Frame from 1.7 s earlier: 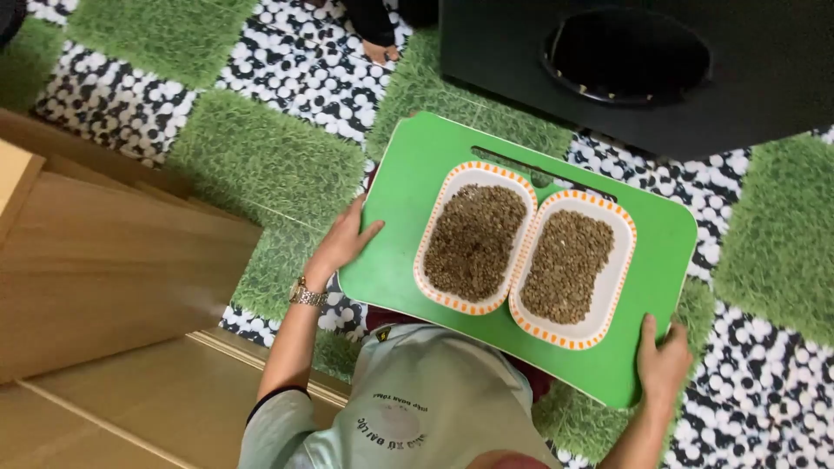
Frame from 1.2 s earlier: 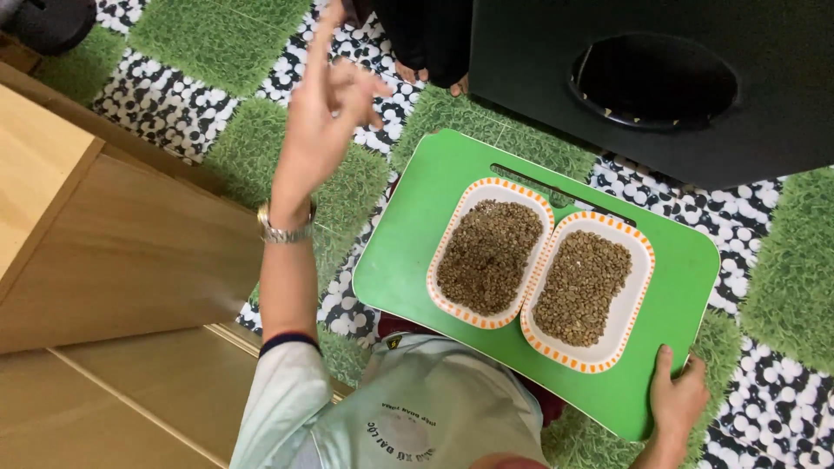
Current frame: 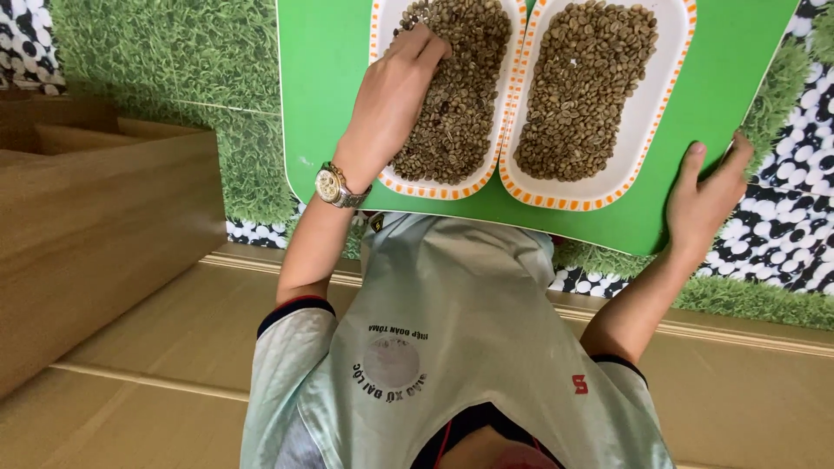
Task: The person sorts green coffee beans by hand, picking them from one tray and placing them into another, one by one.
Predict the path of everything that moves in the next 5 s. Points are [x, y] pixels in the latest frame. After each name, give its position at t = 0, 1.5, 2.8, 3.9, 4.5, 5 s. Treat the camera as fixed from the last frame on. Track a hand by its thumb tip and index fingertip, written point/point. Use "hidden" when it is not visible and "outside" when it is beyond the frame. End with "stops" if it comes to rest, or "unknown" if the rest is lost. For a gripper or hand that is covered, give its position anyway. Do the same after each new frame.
left hand: [422, 74]/[444, 52] [516, 160]/[519, 155] [489, 78]/[509, 54] [488, 92]/[510, 74] [557, 144]/[575, 147] [545, 143]/[572, 142]
right hand: [699, 147]/[728, 129] [520, 161]/[528, 152] [570, 145]/[578, 143] stops

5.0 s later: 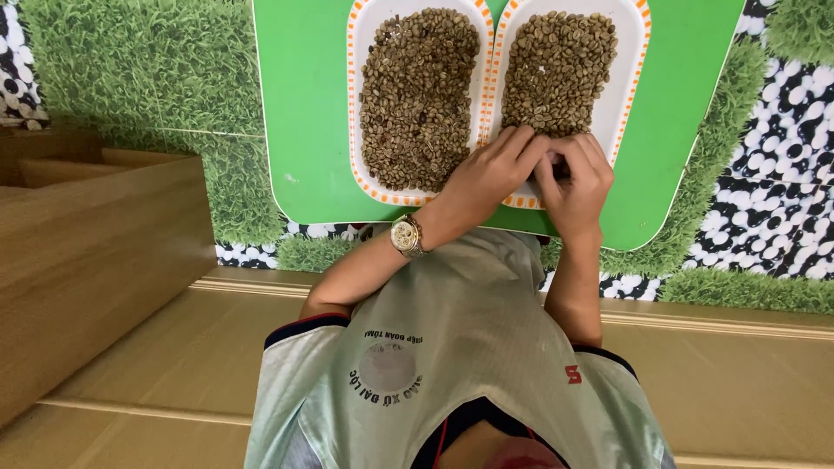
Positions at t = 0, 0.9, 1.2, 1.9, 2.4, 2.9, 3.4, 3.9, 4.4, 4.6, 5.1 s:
left hand: [513, 146]/[537, 143] [416, 80]/[426, 56] [414, 78]/[426, 62] [414, 70]/[425, 67] [528, 151]/[543, 153] [531, 136]/[545, 148] [462, 54]/[468, 33] [453, 45]/[462, 31] [446, 54]/[466, 29] [449, 49]/[465, 31] [457, 46]/[466, 33]

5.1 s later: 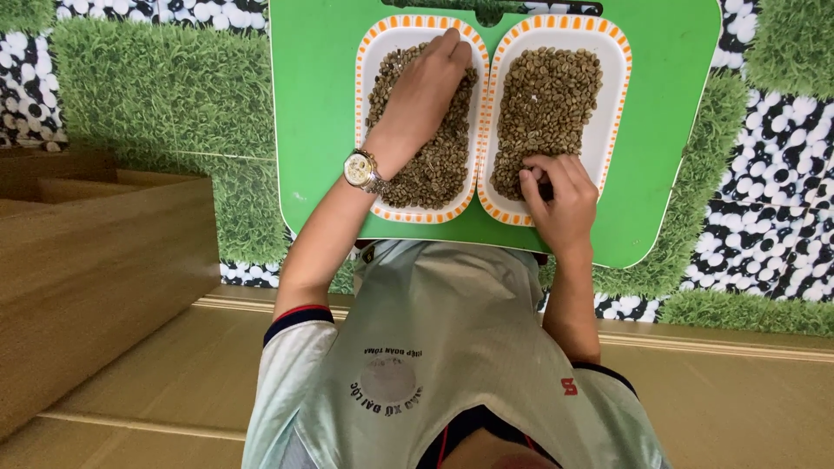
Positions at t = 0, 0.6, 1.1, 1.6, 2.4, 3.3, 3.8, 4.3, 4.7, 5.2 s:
left hand: [450, 72]/[458, 61] [529, 161]/[529, 167] [530, 164]/[533, 175] [531, 168]/[556, 166] [531, 169]/[547, 165] [431, 177]/[424, 151] [410, 171]/[404, 141] [404, 172]/[400, 150] [403, 167]/[398, 154] [389, 167]/[401, 158]
right hand: [526, 171]/[528, 162] [530, 167]/[531, 167] [527, 173]/[536, 176] [530, 170]/[540, 174] [537, 169]/[541, 165] [521, 170]/[526, 170] [504, 168]/[511, 170] [513, 162]/[516, 167] stops

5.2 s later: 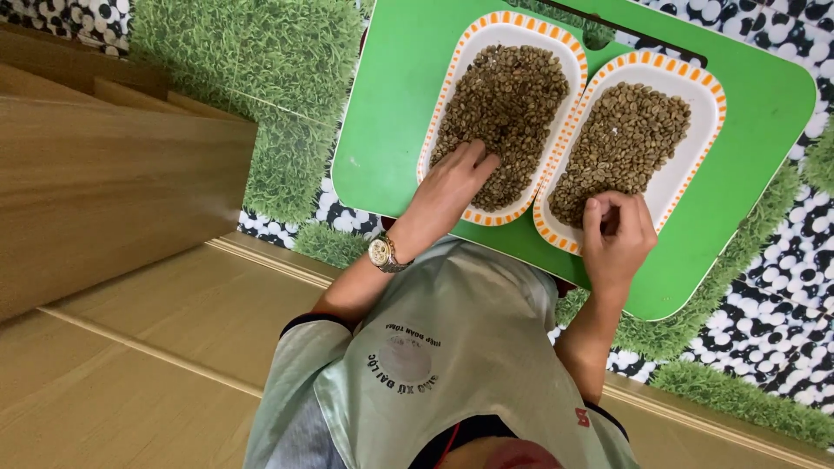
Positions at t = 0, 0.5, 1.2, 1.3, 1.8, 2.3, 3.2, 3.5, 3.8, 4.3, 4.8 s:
left hand: [475, 169]/[492, 163] [474, 167]/[499, 165] [477, 169]/[499, 167] [479, 170]/[499, 168] [486, 172]/[502, 170] [482, 186]/[502, 175] [596, 197]/[595, 202] [604, 194]/[597, 194] [605, 199]/[598, 193] [514, 93]/[521, 81] [510, 89]/[526, 73]
right hand: [595, 197]/[597, 203] [593, 197]/[597, 204] [593, 196]/[596, 201] [593, 195]/[596, 200] [591, 198]/[596, 201] [597, 200]/[602, 200] [597, 201]/[602, 206] [608, 196]/[607, 201] [623, 194]/[619, 197] [607, 195]/[615, 198] [598, 197]/[607, 197]

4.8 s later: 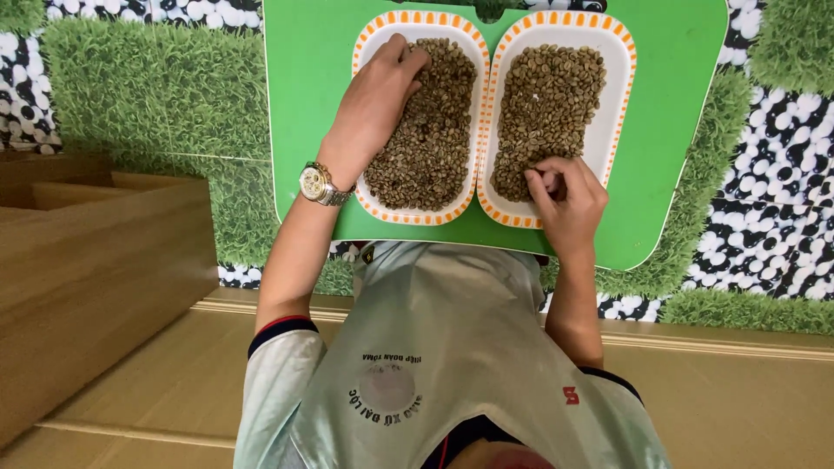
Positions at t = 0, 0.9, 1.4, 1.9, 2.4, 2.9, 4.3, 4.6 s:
green coffee bean: hidden hidden hidden [433, 88] [421, 83] [403, 75] hidden hidden
left hand: [411, 88]/[421, 68] [419, 82]/[424, 70] [419, 78]/[421, 69] [431, 95]/[437, 86] [417, 89]/[425, 78] [400, 77]/[412, 70] [414, 81]/[430, 50] [421, 95]/[430, 49]

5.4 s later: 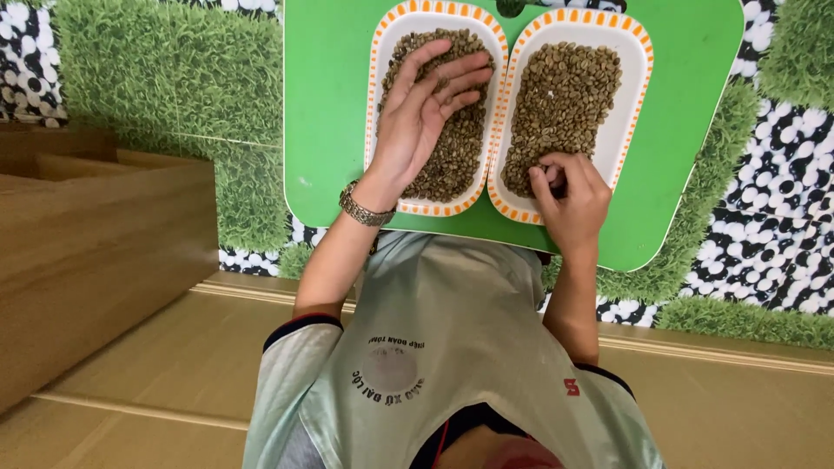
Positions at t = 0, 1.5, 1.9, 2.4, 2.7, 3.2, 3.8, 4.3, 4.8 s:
left hand: [435, 76]/[449, 43] [541, 170]/[567, 134] [540, 155]/[573, 116] [440, 95]/[454, 74] [442, 92]/[447, 80] [430, 74]/[448, 68] [425, 76]/[444, 66] [454, 101]/[462, 80] [511, 176]/[521, 165]

